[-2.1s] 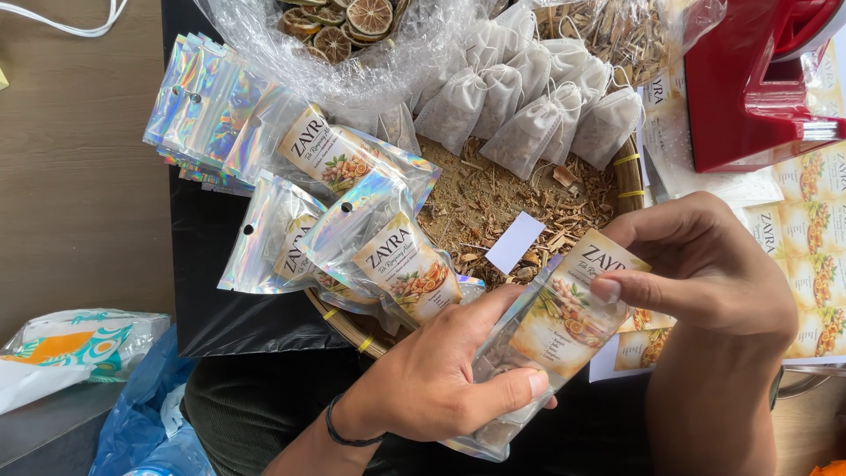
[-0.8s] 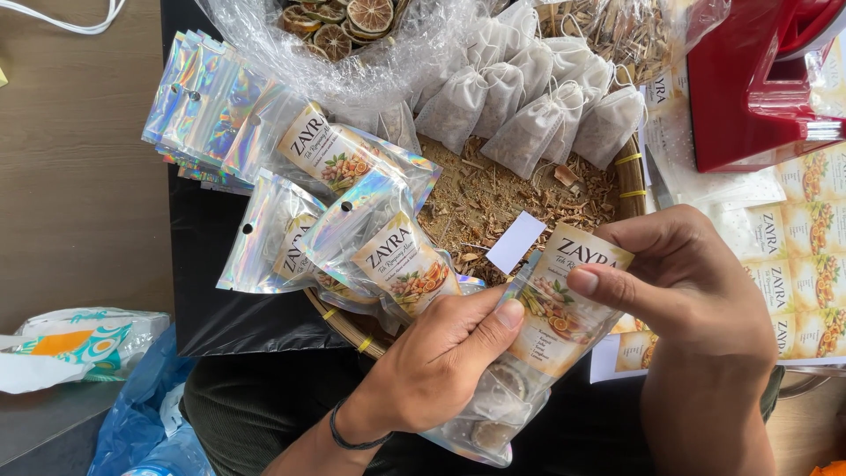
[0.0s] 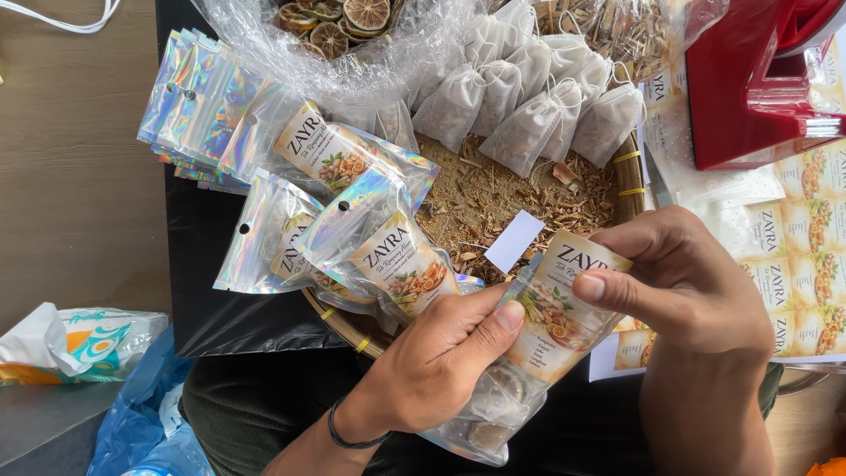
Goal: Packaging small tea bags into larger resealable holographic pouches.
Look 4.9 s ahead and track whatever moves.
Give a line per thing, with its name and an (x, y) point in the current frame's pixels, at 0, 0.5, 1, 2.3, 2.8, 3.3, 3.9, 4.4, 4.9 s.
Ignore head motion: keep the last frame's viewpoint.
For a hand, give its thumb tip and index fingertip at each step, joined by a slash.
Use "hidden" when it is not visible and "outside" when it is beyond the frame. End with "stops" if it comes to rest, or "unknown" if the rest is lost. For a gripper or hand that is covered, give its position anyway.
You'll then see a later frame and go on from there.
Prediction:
clear holographic pouch with tea bags: (518, 369) (515, 361) (513, 361) (533, 354) (534, 353) (535, 353) (536, 352) (540, 349) (539, 343)
ZAYRA label card: (566, 307) (559, 310) (551, 320) (576, 315) stops
left hand: (515, 312)/(538, 337) (516, 309)/(539, 324) (512, 309)/(537, 328) (499, 388)/(569, 312) (498, 384)/(567, 293) (501, 387)/(567, 300) (504, 383)/(572, 293) (497, 378)/(566, 286) (516, 325)/(564, 304)
right hand: (587, 297)/(554, 265) (592, 263)/(579, 282) (577, 280)/(574, 272) (609, 264)/(589, 262) (612, 267)/(599, 260) (607, 269)/(601, 275) (614, 272)/(602, 246) (614, 283)/(608, 269) (622, 283)/(614, 268)

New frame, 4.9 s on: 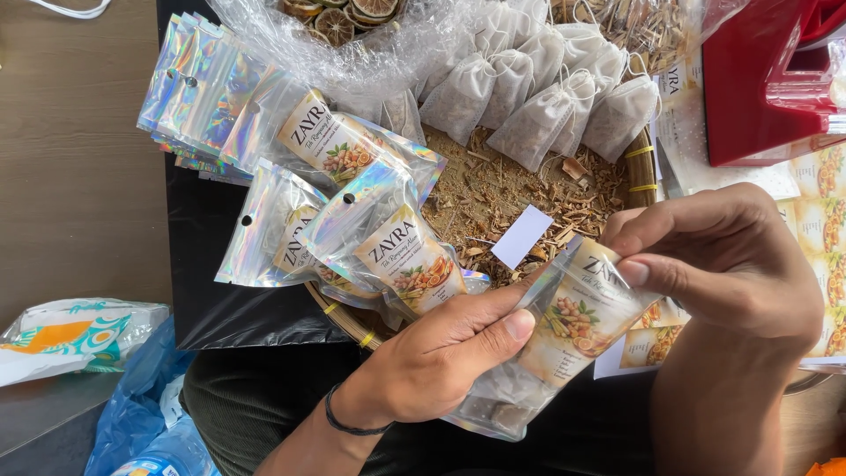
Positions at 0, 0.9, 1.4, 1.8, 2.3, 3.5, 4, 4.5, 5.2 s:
clear holographic pouch with tea bags: (546, 342) (546, 335) (549, 331) (546, 337) (545, 338) (546, 345) (537, 347) (518, 328) (517, 326)
ZAYRA label card: (582, 315) (578, 305) (576, 303) (573, 307) (573, 311) (578, 319) (572, 311) (552, 279) (549, 281)
left hand: (523, 324)/(572, 303) (521, 315)/(568, 274) (531, 372)/(576, 289) (525, 393)/(566, 283) (523, 387)/(564, 263) (522, 388)/(568, 285) (512, 394)/(557, 283) (507, 389)/(541, 258) (499, 392)/(543, 275)
right hand: (632, 281)/(624, 265) (641, 299)/(632, 262) (636, 292)/(623, 248) (626, 308)/(617, 286) (619, 317)/(624, 282) (631, 288)/(634, 288) (632, 275)/(636, 296) (599, 253)/(581, 252) (598, 275)/(607, 275)

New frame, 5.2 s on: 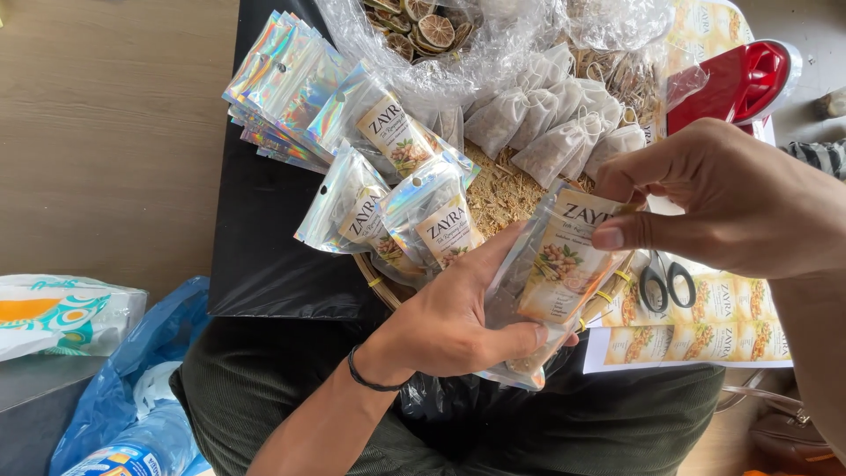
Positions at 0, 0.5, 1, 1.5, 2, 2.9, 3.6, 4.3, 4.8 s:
left hand: (533, 338)/(569, 250) (528, 329)/(561, 246) (537, 329)/(565, 241) (538, 325)/(564, 232) (534, 332)/(562, 236) (534, 342)/(553, 234) stops
right hand: (606, 252)/(611, 255) (601, 262)/(581, 244) (610, 264)/(586, 250) (613, 265)/(584, 246) (613, 277)/(571, 261) (612, 279)/(586, 257) (618, 272)/(607, 242) (607, 278)/(613, 238) (603, 269)/(614, 265)

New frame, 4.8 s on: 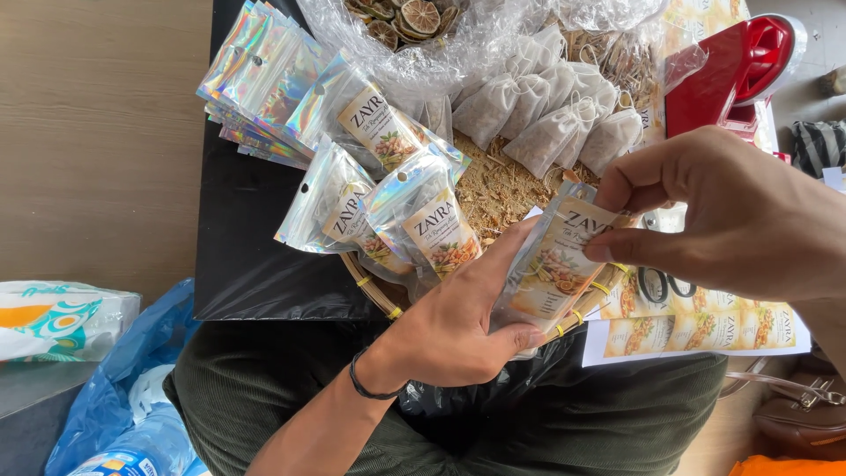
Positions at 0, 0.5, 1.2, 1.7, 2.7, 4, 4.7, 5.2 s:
clear holographic pouch with tea bags: (554, 271) (555, 273) (551, 268) (549, 266) (544, 267) (544, 261) (541, 290) (539, 288)
ZAYRA label card: (563, 264) (570, 270) (558, 265) (555, 270) (547, 273) (545, 277) (547, 307) (542, 306)
left hand: (524, 334)/(546, 224) (528, 340)/(564, 231) (525, 334)/(559, 235) (533, 329)/(553, 228) (528, 334)/(553, 232) (530, 326)/(546, 222) (556, 242)/(541, 260) (541, 235)/(500, 281)
right hand: (600, 262)/(612, 256) (612, 266)/(623, 246) (605, 236)/(607, 216) (604, 231)/(609, 190) (584, 241)/(585, 174) (597, 238)/(604, 178) (578, 262)/(577, 254) (572, 272)/(582, 246)

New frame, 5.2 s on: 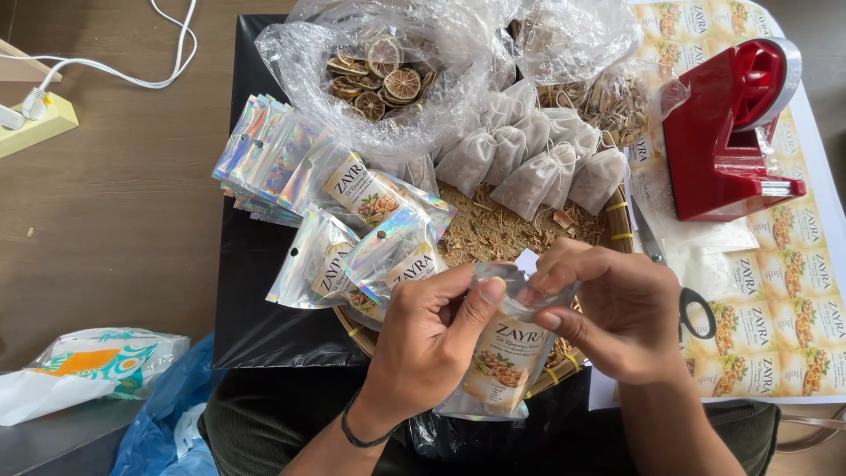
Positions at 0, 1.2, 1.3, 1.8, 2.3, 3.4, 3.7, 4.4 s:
clear holographic pouch with tea bags: (504, 341) (503, 363) (504, 365) (501, 367) (506, 360) (510, 361) stops
ZAYRA label card: (506, 360) (507, 376) (508, 377) (505, 380) (509, 375) (512, 374) stops
left hand: (501, 290)/(465, 335) (514, 317)/(525, 311) (514, 316)/(525, 313) (516, 316)/(525, 316) (509, 311)/(514, 304) (512, 317)/(521, 314) (517, 331)/(516, 341) (517, 331)/(521, 338)
right hand: (539, 324)/(547, 298) (543, 333)/(561, 307) (541, 337)/(564, 307) (548, 335)/(576, 319) (558, 332)/(608, 270) (545, 328)/(544, 324) (551, 333)/(548, 326) (548, 338)/(541, 327)

